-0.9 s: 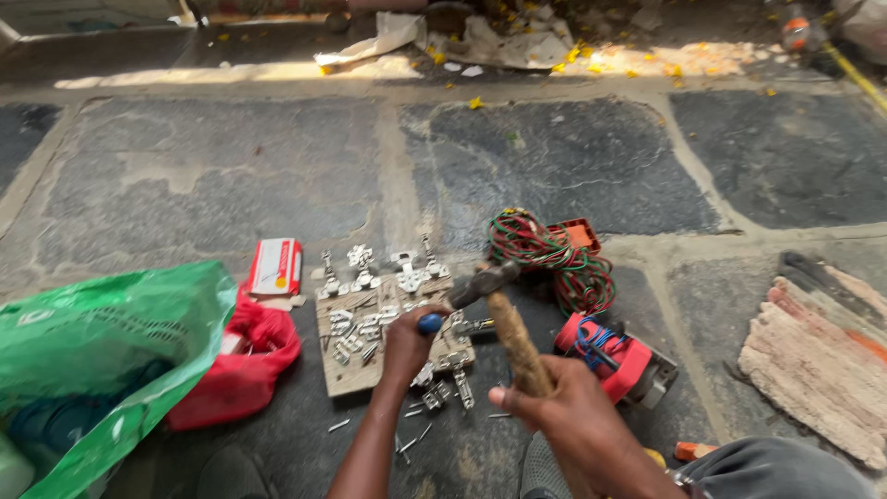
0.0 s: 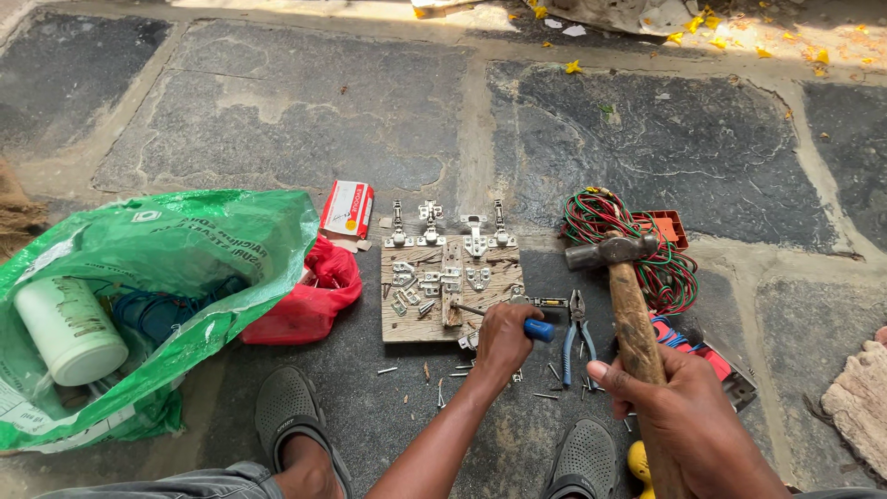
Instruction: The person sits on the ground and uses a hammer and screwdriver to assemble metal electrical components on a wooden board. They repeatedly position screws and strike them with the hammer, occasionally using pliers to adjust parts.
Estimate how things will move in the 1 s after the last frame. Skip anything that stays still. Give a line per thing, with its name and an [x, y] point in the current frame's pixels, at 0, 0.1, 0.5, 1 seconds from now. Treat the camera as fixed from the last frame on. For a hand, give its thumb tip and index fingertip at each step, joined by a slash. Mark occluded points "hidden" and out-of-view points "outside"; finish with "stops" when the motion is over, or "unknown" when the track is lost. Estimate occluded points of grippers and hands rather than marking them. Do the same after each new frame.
blue-handled screwdriver: [516, 323] [516, 317] [529, 334] [517, 333]
left hand: [531, 333]/[541, 319] [546, 331]/[539, 316] [575, 351]/[542, 340] [539, 335]/[530, 343]
right hand: [593, 368]/[614, 389] [594, 370]/[613, 387] [595, 368]/[611, 367] [597, 377]/[610, 378]

